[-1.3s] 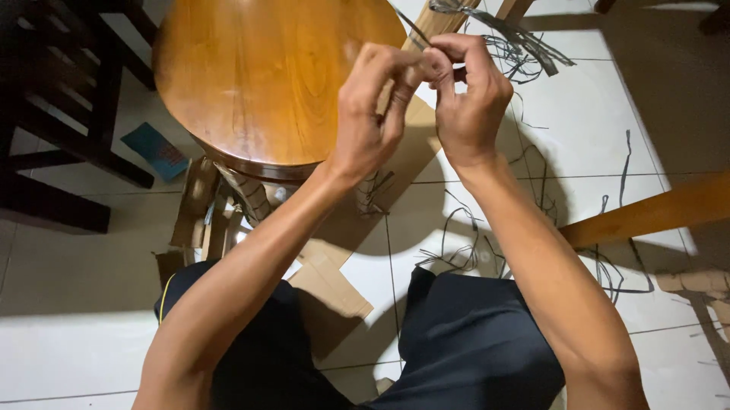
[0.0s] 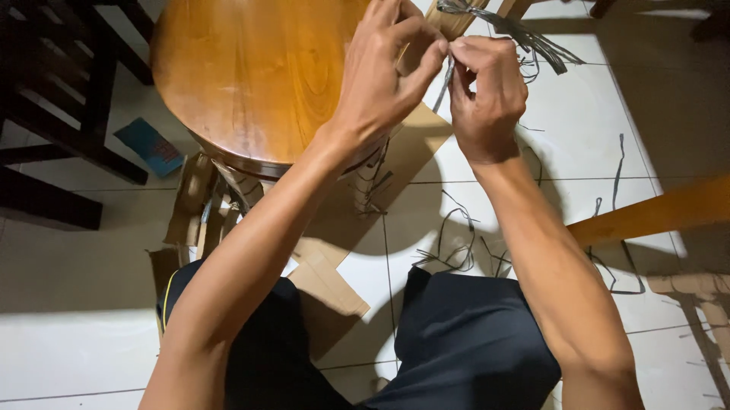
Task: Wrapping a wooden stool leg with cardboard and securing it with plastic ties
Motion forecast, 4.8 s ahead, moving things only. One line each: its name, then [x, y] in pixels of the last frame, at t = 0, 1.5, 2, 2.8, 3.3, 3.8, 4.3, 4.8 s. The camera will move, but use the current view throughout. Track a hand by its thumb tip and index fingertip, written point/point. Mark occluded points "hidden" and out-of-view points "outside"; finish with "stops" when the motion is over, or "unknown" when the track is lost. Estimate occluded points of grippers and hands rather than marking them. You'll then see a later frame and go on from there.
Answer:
dark plastic tie: [449, 55] hidden hidden hidden [443, 40] stops
dark plastic tie: [461, 211] [457, 214] [474, 168] [415, 110] [413, 97] [420, 85] [424, 97] [420, 95]
cardboard-wrapped wooden leg: [452, 20] hidden hidden [431, 53] stops
left hand: [445, 44]/[433, 51] [390, 114]/[386, 116] [360, 76]/[354, 66] [371, 74]/[357, 71] [389, 107]/[373, 108] [422, 113]/[409, 114] [406, 78]/[406, 79] [408, 98]/[410, 89]
right hand: [451, 49]/[456, 46] [446, 233]/[452, 234] [472, 160]/[477, 156] [454, 128]/[447, 125] [411, 91]/[418, 83] [413, 83]/[414, 76] [412, 99]/[403, 92] [407, 98]/[407, 103]

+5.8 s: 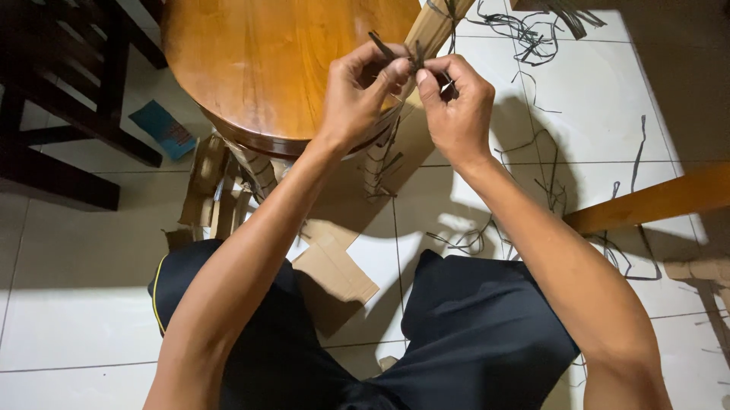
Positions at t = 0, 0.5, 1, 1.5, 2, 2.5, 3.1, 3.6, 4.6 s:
dark plastic tie: [413, 61] [413, 61] [405, 59] [417, 64] [403, 51] [404, 58] [399, 58] [401, 54] [406, 58]
left hand: [410, 69]/[411, 59] [415, 70]/[414, 63] [408, 60]/[400, 63] [420, 74]/[412, 66] [389, 43]/[384, 38] [387, 43]/[385, 38] [384, 45]/[384, 43] [366, 30]/[370, 25] [383, 49]/[391, 53]
right hand: [421, 74]/[422, 76] [417, 78]/[418, 81] [412, 82]/[413, 68] [408, 70]/[410, 75] [419, 63]/[411, 64] [420, 63]/[412, 43] [403, 58]/[403, 48] [400, 57]/[402, 60] [424, 56]/[409, 60]

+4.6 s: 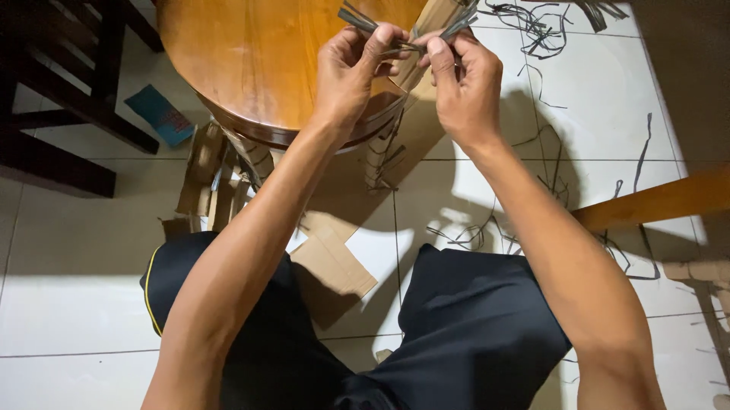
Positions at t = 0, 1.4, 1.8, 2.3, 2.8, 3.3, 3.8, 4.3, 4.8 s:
dark plastic tie: [413, 46] [407, 50] [430, 59] [399, 61] [420, 60] [424, 60] [419, 67] [412, 68] [410, 69]
left hand: [389, 35]/[397, 40] [401, 52]/[406, 45] [383, 62]/[387, 61] [411, 91]/[409, 75] [414, 54]/[403, 49] [412, 58]/[406, 54] [406, 58]/[400, 59] [409, 74]/[399, 66] [409, 82]/[402, 72]
right hand: [432, 43]/[416, 47] [413, 67]/[409, 48] [441, 49]/[444, 30] [413, 73]/[398, 42] [428, 72]/[420, 57] [429, 66]/[433, 65] [429, 70]/[427, 67] [429, 69]/[419, 69] [436, 70]/[416, 69]

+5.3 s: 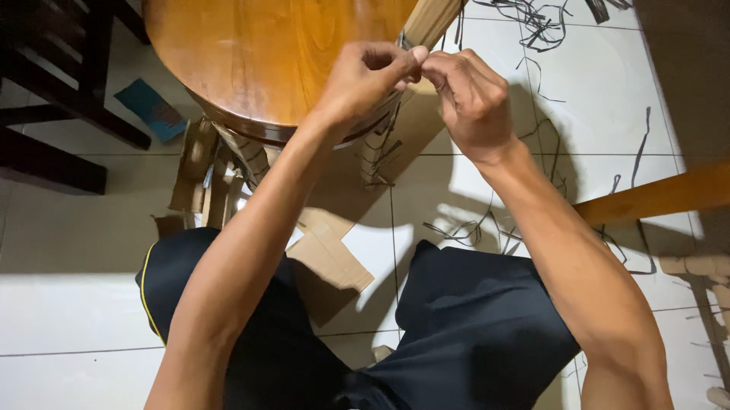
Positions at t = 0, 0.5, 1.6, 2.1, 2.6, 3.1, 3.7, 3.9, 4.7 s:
dark plastic tie: [413, 54] [417, 44] [425, 56] [410, 45] [406, 57] [426, 48] [428, 50] [423, 48] [415, 49]
cardboard-wrapped wooden leg: [432, 20] [432, 20] outside outside [437, 1] [432, 10] stops
left hand: [417, 58]/[416, 78] [378, 33]/[392, 34] [418, 75]/[435, 43] [409, 63]/[410, 51] [415, 75]/[410, 77] [397, 51]/[417, 30] [415, 47]/[412, 49] [419, 36]/[412, 58] [322, 15]/[312, 8]
right hand: [427, 69]/[420, 62] [451, 80]/[446, 82] [431, 64]/[436, 64] [425, 60]/[421, 50] [415, 66]/[413, 47] [426, 60]/[426, 60] [428, 49]/[433, 45] [427, 50]/[428, 48] [494, 157]/[503, 156]

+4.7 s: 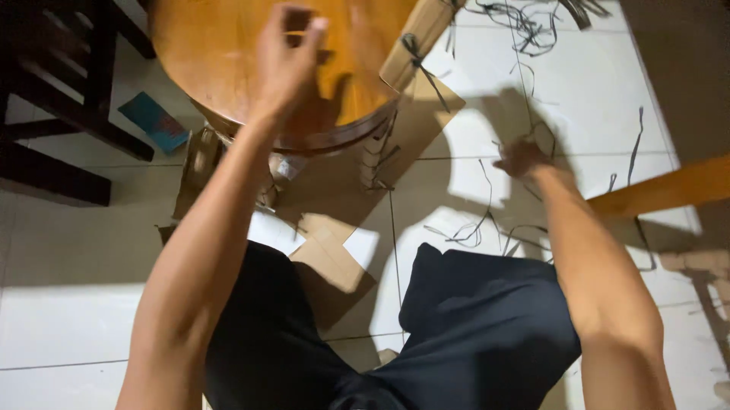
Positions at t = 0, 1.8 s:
left hand: [324, 25]/[315, 18] [327, 271]/[320, 252]
right hand: [493, 158]/[501, 157] [513, 161]/[521, 156]

